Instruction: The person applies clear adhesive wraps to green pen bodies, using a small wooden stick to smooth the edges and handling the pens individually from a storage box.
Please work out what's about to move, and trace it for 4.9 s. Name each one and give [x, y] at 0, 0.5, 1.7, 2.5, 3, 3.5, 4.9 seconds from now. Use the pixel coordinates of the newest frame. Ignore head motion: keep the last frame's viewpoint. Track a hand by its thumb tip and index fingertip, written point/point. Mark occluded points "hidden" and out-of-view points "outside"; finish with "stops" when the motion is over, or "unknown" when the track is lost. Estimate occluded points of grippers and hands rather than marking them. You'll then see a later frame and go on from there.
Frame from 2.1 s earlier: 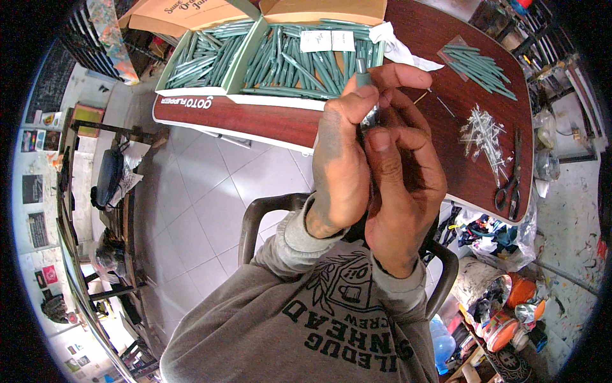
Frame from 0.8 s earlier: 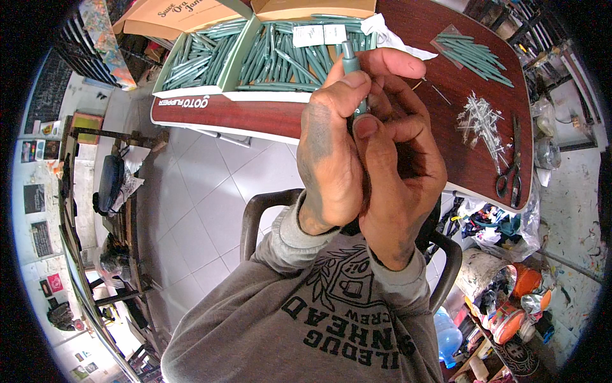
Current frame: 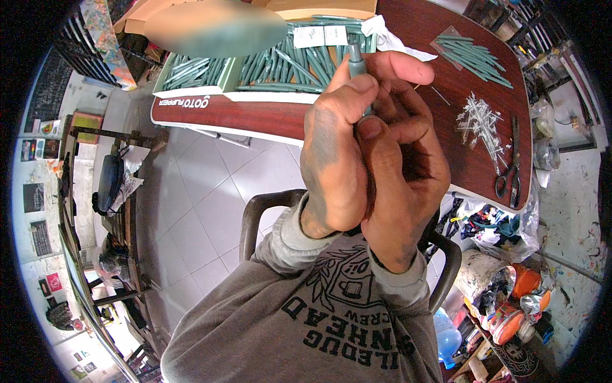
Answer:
green pen: [365, 103] [370, 97] [440, 87] [441, 70] [441, 52] [469, 48] [460, 41]
clear adhesive strip: [367, 111] hidden [443, 102] [438, 98] [437, 91] [462, 88] [454, 81]
left hand: [349, 84]/[411, 71] [361, 66]/[411, 62] [443, 82]/[416, 48] [449, 37]/[427, 16] [443, 31]/[434, 14] [482, 23]/[474, 9] [459, 24]/[456, 14]
right hand: [377, 123]/[374, 131] [381, 113]/[398, 93] [452, 122]/[457, 92] [448, 127]/[443, 100] [430, 131]/[441, 123] [461, 121]/[453, 118] [447, 116]/[456, 105]

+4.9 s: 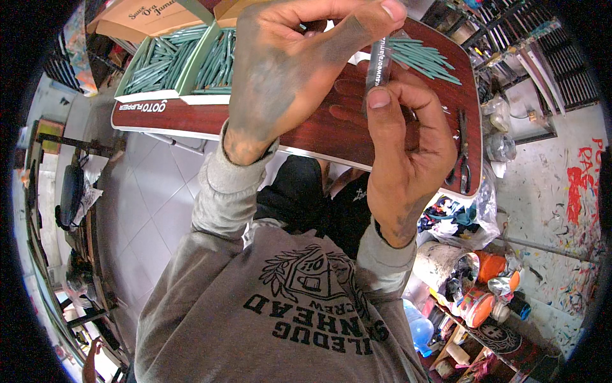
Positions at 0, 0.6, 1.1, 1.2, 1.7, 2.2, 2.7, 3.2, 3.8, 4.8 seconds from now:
green pen: [384, 34] [401, 46] [396, 38] [396, 35] [402, 32] [402, 33] [405, 20] [397, 17] [410, 21] [419, 25]
clear adhesive strip: [379, 69] [393, 71] [395, 61] [394, 56] [397, 56] [396, 62] [402, 50] [395, 54] [401, 58] [414, 48]
left hand: [383, 19]/[385, 13] [419, 29]/[402, 29] [405, 36]/[399, 28] [403, 34]/[398, 25] [410, 32]/[410, 19] [416, 21]/[412, 19] [368, 17]/[395, 28] [385, 33]/[392, 28] [408, 20]/[405, 12] outside
right hand: [373, 99]/[382, 90] [387, 93]/[388, 95] [391, 70]/[411, 63] [382, 75]/[404, 63] [388, 72]/[403, 63] [398, 73]/[401, 72] [402, 71]/[399, 72] [393, 75]/[394, 75] [396, 77]/[396, 84] [404, 76]/[399, 74]

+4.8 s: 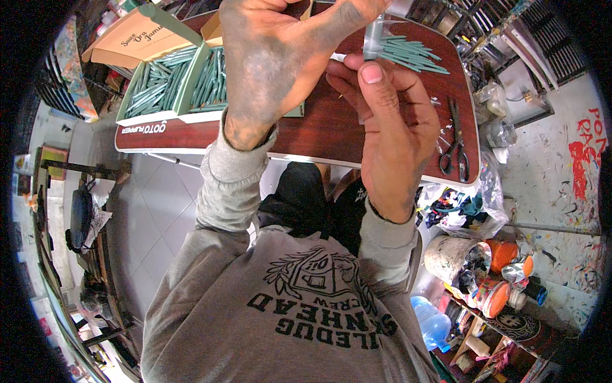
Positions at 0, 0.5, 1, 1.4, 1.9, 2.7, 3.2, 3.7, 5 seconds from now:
green pen: [375, 21] [371, 26] [368, 25] [385, 26] [395, 28] [381, 25] [376, 19] [379, 10] outside
clear adhesive strip: [374, 43] [372, 41] [369, 65] [395, 96] [404, 68] [402, 72] [379, 61] [371, 67] [393, 64]
left hand: outside outside [383, 7]/outside [377, 16]/[395, 20] [385, 25]/[398, 36] outside/[398, 3] outside outside outside
right hand: [369, 72]/[367, 70] [365, 75]/[364, 70] [395, 51]/[407, 20] [388, 59]/[405, 12] [398, 42]/[406, 27] [431, 105]/[431, 81] [401, 109]/[392, 93] [388, 109]/[383, 102] [393, 65]/[368, 64]

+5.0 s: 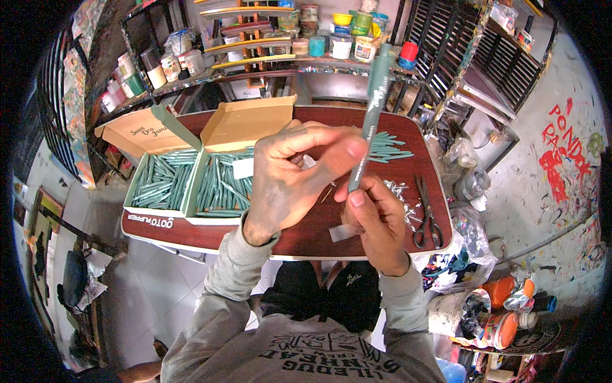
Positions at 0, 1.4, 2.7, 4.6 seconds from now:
green pen: [370, 124] [379, 151] [359, 155] [371, 275]
clear adhesive strip: [352, 196] [384, 167] hidden hidden
left hand: [352, 150]/[353, 136] [335, 194]/[337, 173] [356, 159]/[364, 163] [368, 268]/[375, 275]
right hand: [352, 195]/[337, 195] [379, 166]/[389, 115] [365, 214]/[340, 226] [396, 317]/[377, 317]

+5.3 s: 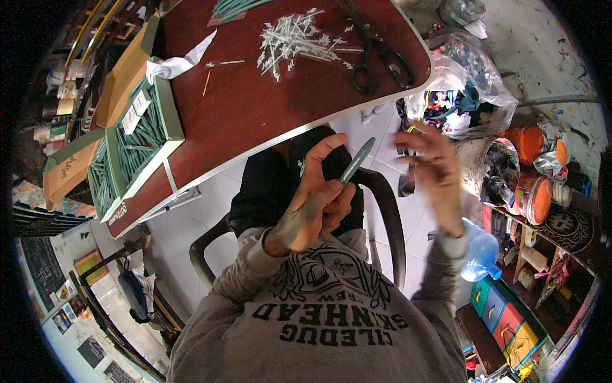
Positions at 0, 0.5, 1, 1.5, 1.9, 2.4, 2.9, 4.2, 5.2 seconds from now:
green pen: [344, 177] [311, 190] [293, 195] [282, 195] [293, 202] [294, 202] [294, 203] [295, 205] [298, 208]
left hand: [338, 183]/[341, 143] [287, 201]/[301, 185] [274, 201]/[288, 195] [267, 175]/[283, 180] [279, 187]/[296, 186] [285, 188]/[299, 184] [288, 192]/[298, 187] [287, 192]/[300, 186] [293, 195]/[302, 190]
right hand: [427, 162]/[427, 130] [333, 178]/[322, 183] [322, 178]/[306, 185] [303, 198]/[304, 190] [294, 203]/[297, 194] [294, 199]/[298, 195] [294, 198]/[298, 193] [295, 202]/[299, 194] [299, 204]/[302, 197]

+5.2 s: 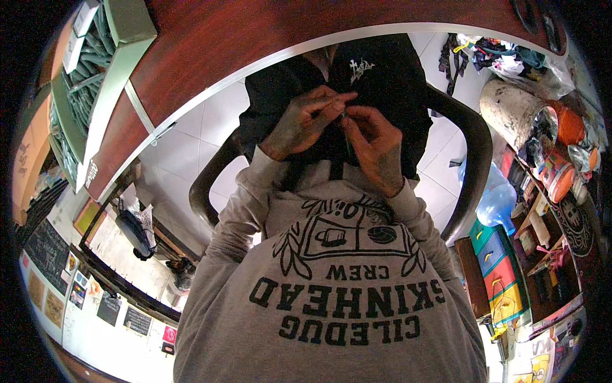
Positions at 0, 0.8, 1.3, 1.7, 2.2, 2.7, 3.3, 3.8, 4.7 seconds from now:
green pen: [345, 128] [351, 132] [355, 129] [359, 136] [359, 137] [360, 139] [356, 144] [349, 138] [378, 147]
clear adhesive strip: hidden hidden [356, 139] [360, 158] [363, 163] [365, 166] [368, 180] hidden hidden
left hand: [339, 110]/[350, 102] [351, 106]/[360, 97] [358, 104]/[361, 96] [361, 104]/[355, 99] [359, 101]/[352, 96] [360, 102]/[352, 96] [351, 102]/[347, 96] [340, 104]/[334, 96] [356, 139]/[380, 129]
right hand: [348, 123]/[350, 112] [353, 126]/[353, 114] [361, 169]/[362, 162] [361, 195]/[367, 187] [371, 196]/[370, 193] [372, 199]/[377, 197] [377, 216]/[382, 211] [536, 170]/[536, 175] unknown

